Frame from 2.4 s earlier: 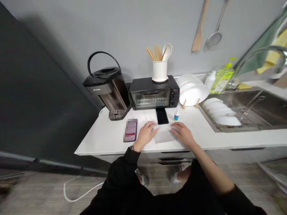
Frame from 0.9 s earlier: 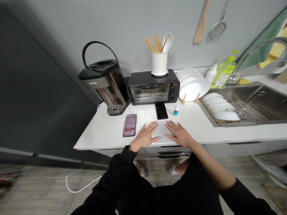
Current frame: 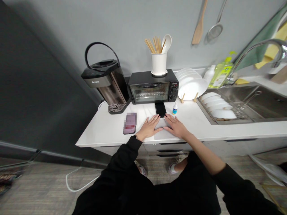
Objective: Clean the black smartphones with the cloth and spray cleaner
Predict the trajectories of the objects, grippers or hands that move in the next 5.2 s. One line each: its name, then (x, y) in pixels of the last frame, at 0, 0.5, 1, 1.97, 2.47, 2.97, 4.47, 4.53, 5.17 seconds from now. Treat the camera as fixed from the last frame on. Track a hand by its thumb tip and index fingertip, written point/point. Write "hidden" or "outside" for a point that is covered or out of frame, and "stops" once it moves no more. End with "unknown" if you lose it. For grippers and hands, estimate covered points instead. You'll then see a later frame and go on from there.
small white and blue spray bottle: (175, 108) (175, 108) (158, 142) (221, 120) (191, 128) (179, 128) (187, 118) (186, 120) (171, 119)
left hand: (163, 130)/(161, 118) (162, 135)/(161, 121) (155, 136)/(157, 137) (153, 124)/(150, 131) stops
right hand: (164, 128)/(164, 118) (173, 120)/(173, 117) (157, 143)/(156, 140) (205, 121)/(197, 119) (194, 124)/(191, 124) (178, 130)/(172, 122) (199, 107)/(184, 122) (199, 108)/(185, 123) (165, 121)/(170, 123)

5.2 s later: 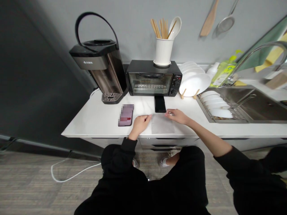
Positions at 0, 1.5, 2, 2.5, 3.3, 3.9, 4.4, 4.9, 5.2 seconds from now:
small white and blue spray bottle: (171, 113) (203, 101) (168, 115) (166, 116) (167, 114) (180, 117) (182, 98) stops
black smartphone: (160, 104) (160, 104) (160, 104) (160, 104) (160, 104) (160, 104) (160, 104) (161, 102) (155, 107)
left hand: (151, 116)/(148, 124) (152, 116)/(148, 124) (151, 116)/(147, 124) (151, 116)/(147, 124) (149, 116)/(149, 123) (169, 128)/(169, 117) (158, 127)/(160, 123) (165, 108)/(155, 103) (151, 118)/(149, 106)
right hand: (165, 115)/(169, 117) (203, 93)/(185, 102) (162, 117)/(164, 116) (161, 117)/(163, 116) (162, 115)/(167, 114) (176, 111)/(173, 117) (177, 102)/(185, 95) (165, 121)/(164, 117) (172, 114)/(170, 110)

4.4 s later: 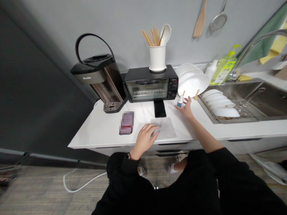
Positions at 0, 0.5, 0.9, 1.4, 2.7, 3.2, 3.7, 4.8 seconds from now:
black smartphone: (160, 109) (160, 107) (154, 113) (167, 130) (166, 128) (170, 131) (144, 112) (161, 110)
translucent black-edged phone case: hidden hidden hidden hidden hidden (167, 121) (170, 126) (170, 127)
left hand: (157, 134)/(159, 130) (165, 112)/(154, 109) (150, 124)/(149, 113) (157, 138)/(159, 124) (163, 139)/(160, 122) (162, 139)/(162, 121) (152, 118)/(143, 105) (167, 138)/(166, 119)
right hand: (176, 105)/(184, 97) (165, 127)/(164, 123) (170, 120)/(169, 115) (175, 115)/(168, 122) (174, 115)/(169, 116) (170, 113)/(168, 119) (176, 114)/(176, 116) (178, 116)/(174, 118)

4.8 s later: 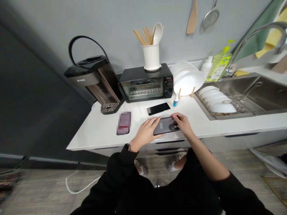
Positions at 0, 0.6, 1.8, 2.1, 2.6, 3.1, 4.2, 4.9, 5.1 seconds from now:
light gray cleaning cloth: (170, 136) (174, 109) (167, 121) (156, 126) (157, 127) (162, 123) (169, 121) (168, 121) (155, 127)
translucent black-edged phone case: (166, 125) (159, 124) (164, 127) (167, 124) (167, 125) (165, 125) (163, 125) (164, 126) (165, 124)
left hand: (163, 136)/(162, 117) (158, 132)/(154, 118) (161, 136)/(159, 116) (158, 136)/(157, 117) (157, 135)/(157, 117) (158, 134)/(158, 117) (158, 136)/(157, 116) (159, 135)/(158, 116) (155, 133)/(156, 116)
right hand: (174, 114)/(170, 116) (181, 115)/(181, 115) (169, 130)/(170, 122) (159, 141)/(157, 132) (153, 142)/(152, 133) (152, 135)/(157, 125) (171, 129)/(170, 123) (166, 129)/(167, 122) (147, 142)/(151, 130)

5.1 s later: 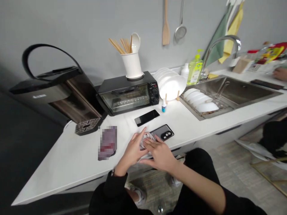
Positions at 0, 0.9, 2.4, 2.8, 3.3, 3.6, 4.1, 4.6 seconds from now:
light gray cleaning cloth: (148, 142) (166, 131) (160, 133) (151, 138) (152, 140) (165, 131) stops
left hand: (149, 148)/(147, 127) (155, 149)/(150, 127) (151, 146)/(148, 126) (151, 149)/(147, 127) (150, 148)/(148, 127) (155, 150)/(150, 127) (156, 150)/(150, 126) (153, 149)/(149, 126)
right hand: (141, 162)/(143, 144) (163, 142)/(162, 130) (161, 144)/(158, 137) (149, 156)/(147, 146) (145, 157)/(145, 145) (159, 144)/(159, 133) (164, 142)/(163, 132) (164, 142)/(164, 135)

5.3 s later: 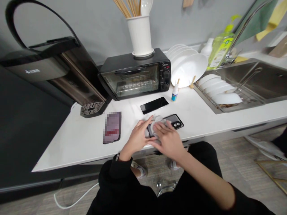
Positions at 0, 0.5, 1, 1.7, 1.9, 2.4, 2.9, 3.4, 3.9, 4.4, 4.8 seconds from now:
light gray cleaning cloth: (157, 124) (162, 123) (162, 122) (158, 129) (175, 118) (175, 119) (166, 123) (159, 128) (161, 129) (160, 129) (172, 126)
right hand: (149, 142)/(153, 127) (151, 141)/(155, 125) (151, 138)/(157, 125) (152, 148)/(152, 135) (169, 130)/(170, 120) (167, 129)/(168, 120) (156, 140)/(158, 126) (155, 145)/(155, 133) (159, 146)/(158, 133) (155, 150)/(155, 134) (162, 140)/(164, 127)

